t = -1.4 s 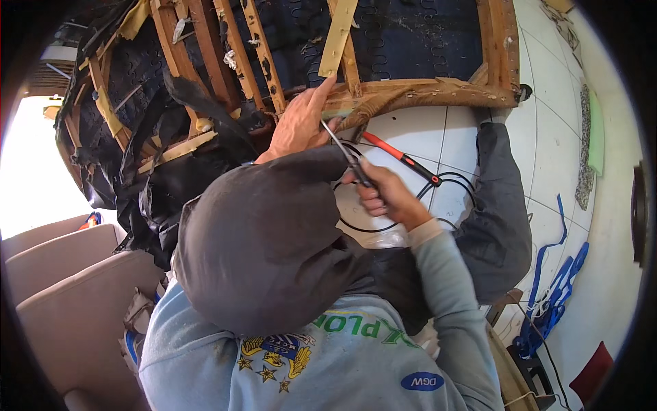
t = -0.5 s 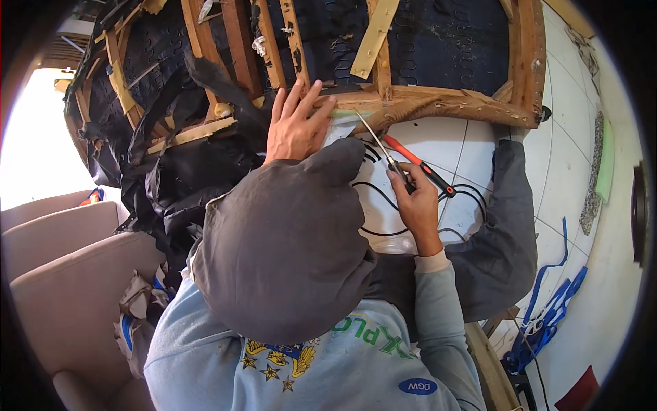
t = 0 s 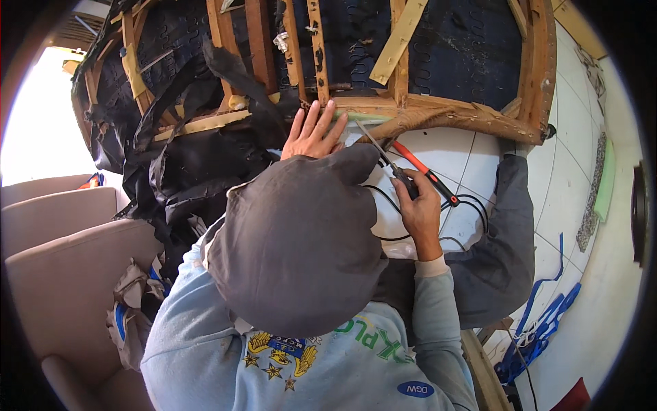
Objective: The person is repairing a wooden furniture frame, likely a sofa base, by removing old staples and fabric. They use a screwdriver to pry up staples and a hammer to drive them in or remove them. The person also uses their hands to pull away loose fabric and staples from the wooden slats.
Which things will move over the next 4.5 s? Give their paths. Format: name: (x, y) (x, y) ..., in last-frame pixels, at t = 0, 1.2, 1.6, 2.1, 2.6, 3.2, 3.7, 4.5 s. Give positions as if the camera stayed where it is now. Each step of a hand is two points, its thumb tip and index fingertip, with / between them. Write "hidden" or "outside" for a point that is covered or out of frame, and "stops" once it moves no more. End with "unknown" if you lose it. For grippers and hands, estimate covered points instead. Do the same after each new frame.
black-handled screwdriver: (389, 162) (371, 150) (373, 155) (351, 145) (396, 147) (399, 163) (397, 158) (390, 163)
left hand: (343, 146)/(346, 117) (339, 151)/(335, 118) (339, 150)/(337, 119) (335, 147)/(331, 116) (366, 58)/(373, 65) (352, 144)/(365, 113) (354, 155)/(361, 121) (351, 149)/(361, 121)
right hand: (396, 182)/(403, 175) (382, 168)/(387, 157) (374, 175)/(378, 168) (365, 144)/(358, 176) (406, 164)/(394, 161) (403, 178)/(404, 180) (400, 176)/(409, 170) (388, 177)/(399, 178)

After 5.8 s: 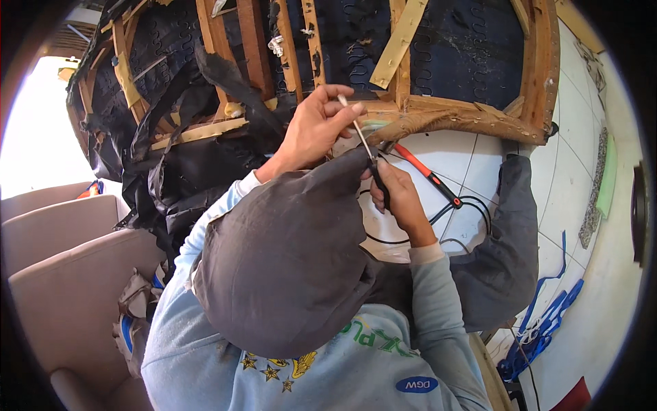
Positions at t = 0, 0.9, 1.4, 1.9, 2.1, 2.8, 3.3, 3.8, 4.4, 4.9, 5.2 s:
black-handled screwdriver: (369, 154) (415, 135) (416, 136) (404, 136) (407, 131) (377, 163) (374, 169) (368, 175) (375, 150) (377, 151) (373, 158)
left hand: (359, 106)/(352, 96) (350, 133)/(369, 111) (347, 123)/(359, 90) (350, 122)/(354, 83) (353, 114)/(341, 79) (346, 135)/(327, 92) (366, 137)/(309, 84) (367, 136)/(308, 83) (367, 128)/(305, 80) (376, 130)/(315, 80) (371, 134)/(312, 84)
right hand: (380, 162)/(365, 180) (427, 149)/(434, 139) (427, 146)/(432, 139) (414, 144)/(416, 154) (414, 134)/(399, 155) (383, 178)/(380, 170) (375, 175)/(376, 165) (373, 169)/(362, 179) (379, 156)/(375, 169) (379, 157)/(375, 175) (377, 160)/(373, 184)

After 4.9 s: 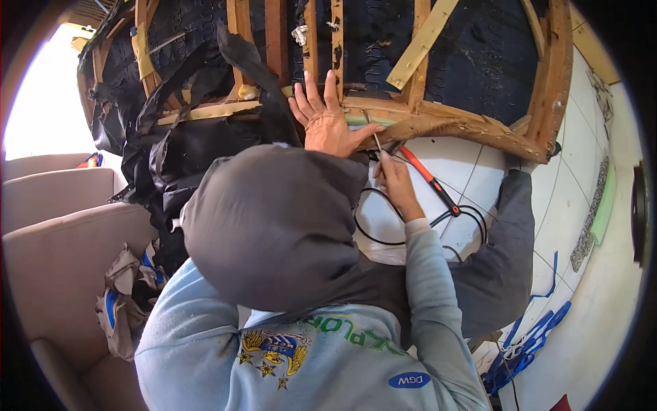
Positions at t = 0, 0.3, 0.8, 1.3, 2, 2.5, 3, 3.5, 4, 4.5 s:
black-handled screwdriver: (380, 150) (376, 156) (378, 149) (373, 142) (378, 149) (383, 150) (380, 153) (361, 170) (381, 154) (373, 170)
left hand: (383, 128)/(329, 72) (377, 132)/(325, 76) (378, 129)/(324, 74) (374, 125)/(320, 72) (366, 119)/(323, 75) (372, 127)/(325, 75) (369, 127)/(325, 75) (362, 123)/(323, 76) (364, 122)/(324, 75) (370, 127)/(323, 74)
right hand: (381, 155)/(375, 174) (379, 158)/(373, 181) (377, 150)/(378, 158) (374, 142)/(373, 165) (382, 153)/(377, 174) (386, 156)/(386, 166) (382, 157)/(381, 173) (365, 160)/(356, 185) (377, 156)/(382, 162) (376, 177)/(360, 171)

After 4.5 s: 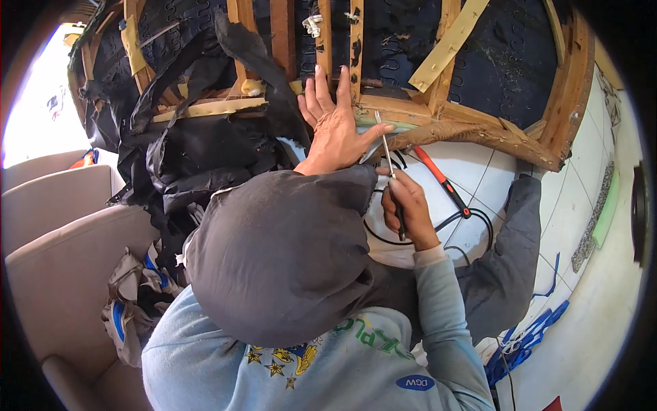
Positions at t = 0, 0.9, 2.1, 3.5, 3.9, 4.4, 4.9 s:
black-handled screwdriver: (391, 175) (394, 146) (401, 157) (395, 171) (401, 162) (402, 161) (388, 164)
left hand: (389, 129)/(342, 69) (383, 126)/(339, 69) (391, 126)/(345, 69) (390, 124)/(367, 80) (361, 77)/(327, 34) (381, 124)/(343, 65) unknown
right hand: (394, 183)/(377, 174) (395, 162)/(398, 145) (399, 170)/(407, 157) (406, 168)/(390, 194) (405, 172)/(405, 169) (402, 171)/(403, 167) (388, 175)/(388, 170)

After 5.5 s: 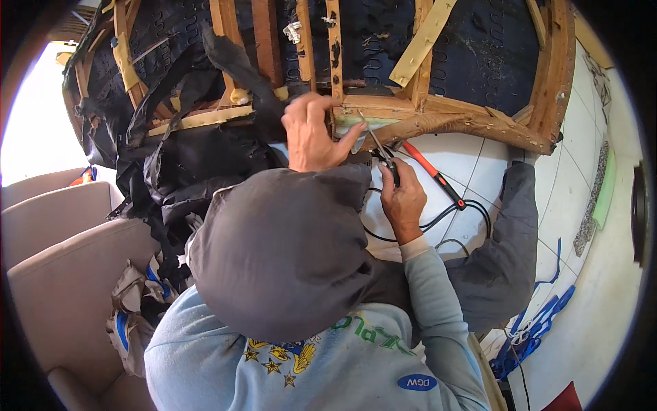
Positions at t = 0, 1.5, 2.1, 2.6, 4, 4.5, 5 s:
black-handled screwdriver: (382, 152) (380, 171) (379, 170) (383, 158) (408, 195) (415, 197) (381, 161)
hammer with orange and black handle: (430, 171) (430, 171) (430, 171) (430, 171) (424, 179) (452, 171) (452, 171)
left hand: (363, 128)/(334, 95) (371, 114)/(376, 126) (370, 113)/(373, 126) (376, 114)/(375, 126) (350, 112)/(372, 141) (354, 126)/(367, 144) (347, 121)/(369, 122)
right hand: (384, 167)/(393, 160) (387, 170)/(379, 194) (390, 167)/(384, 199) (392, 164)/(391, 183) (431, 206)/(438, 201) (423, 211)/(428, 201) (387, 181)/(392, 180)

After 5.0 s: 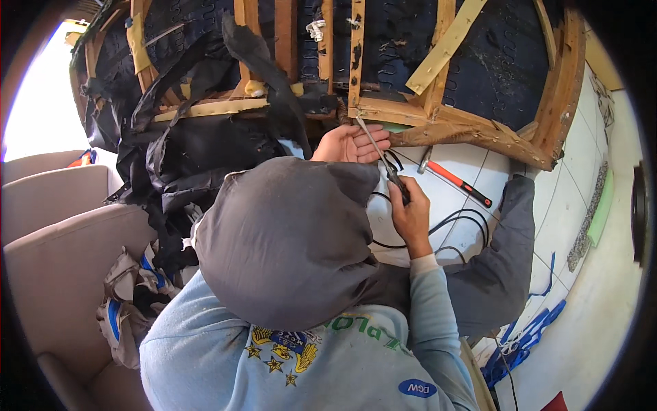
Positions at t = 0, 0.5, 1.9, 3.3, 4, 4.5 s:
black-handled screwdriver: (387, 165) (374, 168) (377, 166) (379, 149) (380, 170) (383, 167)
left hand: (357, 124)/(378, 127) (361, 122)/(368, 126) (369, 128)/(375, 136) (359, 123)/(373, 130) (374, 127)/(377, 134) (372, 124)/(375, 132)
right hand: (392, 186)/(397, 185) (375, 181)/(372, 181) (381, 180)/(377, 192) (381, 160)/(396, 152) (375, 179)/(380, 188) (381, 175)/(386, 186)

